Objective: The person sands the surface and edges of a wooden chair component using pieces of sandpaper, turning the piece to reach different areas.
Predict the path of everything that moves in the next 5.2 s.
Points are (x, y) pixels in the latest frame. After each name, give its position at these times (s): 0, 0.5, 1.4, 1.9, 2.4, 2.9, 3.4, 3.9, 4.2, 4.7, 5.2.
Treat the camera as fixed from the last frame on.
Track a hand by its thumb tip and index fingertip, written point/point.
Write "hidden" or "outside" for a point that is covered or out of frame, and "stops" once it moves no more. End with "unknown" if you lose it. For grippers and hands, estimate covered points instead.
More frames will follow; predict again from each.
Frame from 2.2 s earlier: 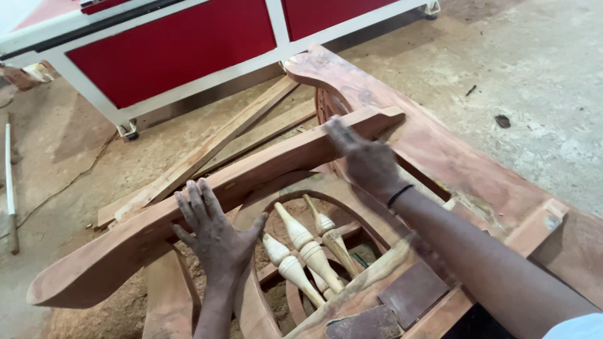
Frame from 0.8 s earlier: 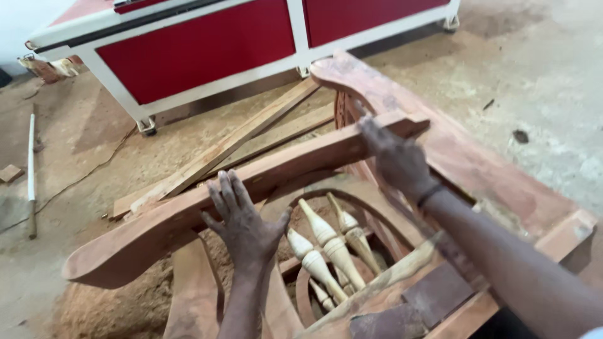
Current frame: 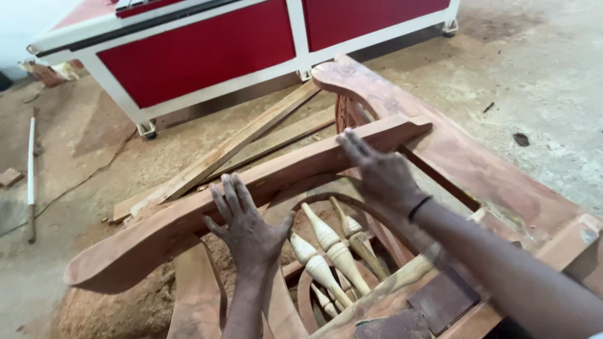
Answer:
small folded brown sandpaper piece: (347, 138) (379, 123) (396, 122) (382, 128) (411, 118) (411, 118) (334, 144) (257, 171) (411, 125) (384, 117) hidden
left hand: (295, 213)/(232, 175) (296, 211)/(229, 177) (295, 215)/(229, 176) (297, 217)/(232, 179) (297, 216)/(233, 181) (298, 217)/(231, 179) (299, 214)/(229, 178) (298, 217)/(227, 185) (295, 221)/(225, 182) stops
right hand: (368, 152)/(349, 127) (398, 144)/(383, 114) (404, 142)/(399, 111) (402, 146)/(389, 121) (408, 150)/(410, 114) (413, 142)/(410, 114) (358, 166)/(342, 137) (280, 213)/(257, 174) (412, 139)/(408, 124) (385, 131)/(377, 118) (314, 162)/(301, 148)

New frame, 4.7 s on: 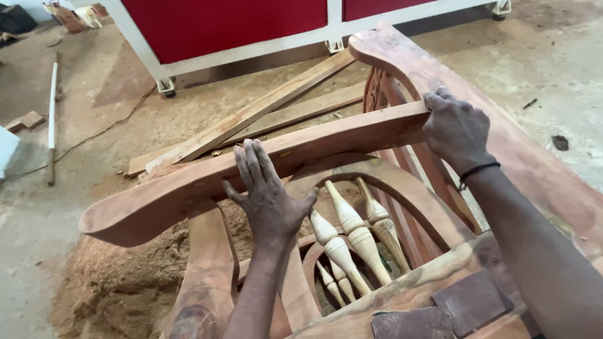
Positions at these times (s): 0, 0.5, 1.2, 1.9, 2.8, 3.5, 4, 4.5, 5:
small folded brown sandpaper piece: (433, 97) hidden hidden hidden hidden (288, 136) hidden hidden hidden
left hand: (318, 194)/(253, 144) (321, 191)/(250, 148) (324, 186)/(254, 144) (327, 187)/(255, 144) (319, 183)/(262, 143) (328, 189)/(260, 144) (328, 191)/(260, 142) (326, 189)/(257, 143) (328, 180)/(263, 140)
right hand: (432, 113)/(425, 98) (351, 137)/(339, 119) (371, 137)/(350, 117) (357, 144)/(352, 133) (281, 167)/(267, 138) (290, 150)/(287, 139) (408, 128)/(421, 117) (374, 124)/(379, 123) (325, 151)/(324, 143)

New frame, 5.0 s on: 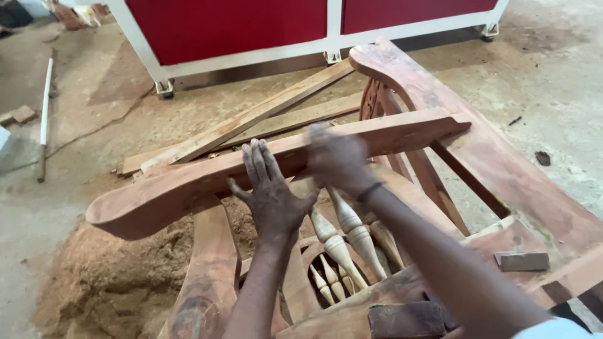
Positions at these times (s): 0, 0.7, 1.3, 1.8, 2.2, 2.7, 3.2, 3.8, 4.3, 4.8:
small folded brown sandpaper piece: hidden hidden (461, 123) (472, 122) (480, 121) (483, 118) (415, 119) (431, 114) (419, 115) (400, 117)
left hand: (320, 184)/(258, 145) (325, 196)/(255, 149) (320, 197)/(259, 147) (338, 180)/(323, 142) (451, 151)/(442, 122) (345, 170)/(333, 133) (309, 171)/(269, 137) (312, 167)/(275, 136) (316, 165)/(275, 143) (313, 161)/(272, 143)
right hand: (317, 157)/(317, 149) (411, 131)/(408, 124) (472, 129)/(458, 118) (486, 128)/(477, 115) (484, 113)/(487, 118) (473, 111)/(477, 102) (405, 125)/(394, 116) (418, 122)/(410, 113) (406, 127)/(398, 118) (390, 128)/(380, 119)

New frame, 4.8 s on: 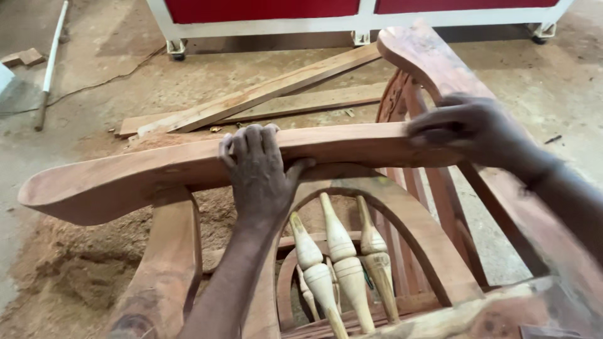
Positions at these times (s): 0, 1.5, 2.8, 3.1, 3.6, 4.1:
small folded brown sandpaper piece: (435, 132) (387, 138) (387, 131) (368, 134) (404, 137) (435, 136)
left hand: (316, 165)/(271, 134) (331, 165)/(287, 133) (325, 165)/(280, 133) (326, 164)/(280, 134) (323, 164)/(278, 135) (320, 163)/(277, 136)
right hand: (419, 143)/(408, 130) (368, 143)/(360, 134) (372, 148)/(365, 139) (355, 148)/(346, 138) (389, 150)/(381, 139) (421, 150)/(410, 135)

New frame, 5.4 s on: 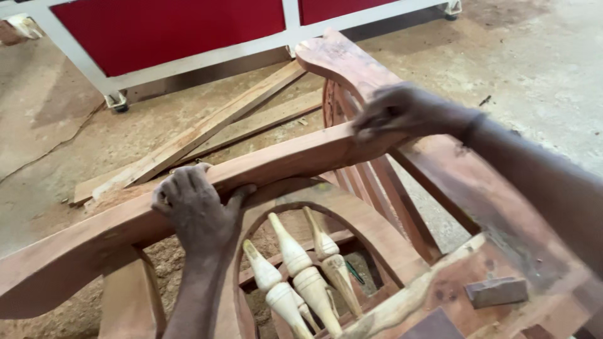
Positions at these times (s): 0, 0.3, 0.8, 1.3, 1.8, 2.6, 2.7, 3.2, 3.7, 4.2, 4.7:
small folded brown sandpaper piece: (377, 122) (309, 139) (308, 137) (306, 136) (312, 137) (395, 132) (385, 135) (378, 121) (306, 144) (337, 131) (374, 122)
left hand: (260, 187)/(207, 173) (260, 189)/(209, 175) (258, 188)/(207, 175) (261, 188)/(211, 172) (266, 186)/(214, 173) (260, 188)/(267, 151) (262, 189)/(265, 151) (267, 181)/(258, 142) (276, 189)/(247, 164) (273, 190)/(240, 166) (272, 188)/(239, 170)
right hand: (365, 140)/(354, 132) (307, 157)/(296, 149) (308, 152)/(298, 146) (301, 152)/(289, 146) (307, 153)/(295, 143) (389, 130)/(386, 126) (375, 152)/(386, 119) (384, 154)/(377, 112) (333, 169)/(311, 142) (340, 171)/(334, 132) (385, 147)/(365, 111)

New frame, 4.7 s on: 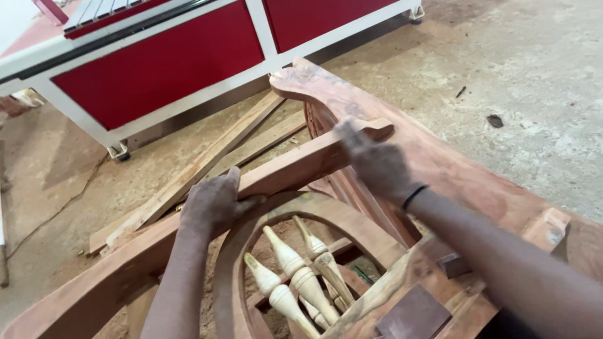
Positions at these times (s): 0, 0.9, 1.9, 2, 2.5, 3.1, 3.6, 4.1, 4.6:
small folded brown sandpaper piece: (347, 130) (359, 123) (364, 122) (321, 151) (292, 162) (301, 163) (309, 164) (295, 159) (302, 155)
left hand: (267, 201)/(237, 189) (274, 195)/(241, 182) (275, 199)/(242, 189) (277, 196)/(244, 184) (279, 198)/(246, 188) (291, 193)/(263, 166) (313, 173)/(306, 171) (295, 163)/(291, 156) (314, 157)/(304, 155)
right hand: (360, 149)/(337, 122) (372, 143)/(356, 118) (368, 145)/(354, 122) (329, 172)/(315, 146) (311, 174)/(293, 155) (377, 151)/(363, 151) (382, 168)/(375, 143) (380, 169)/(375, 144) (381, 161)/(378, 145)

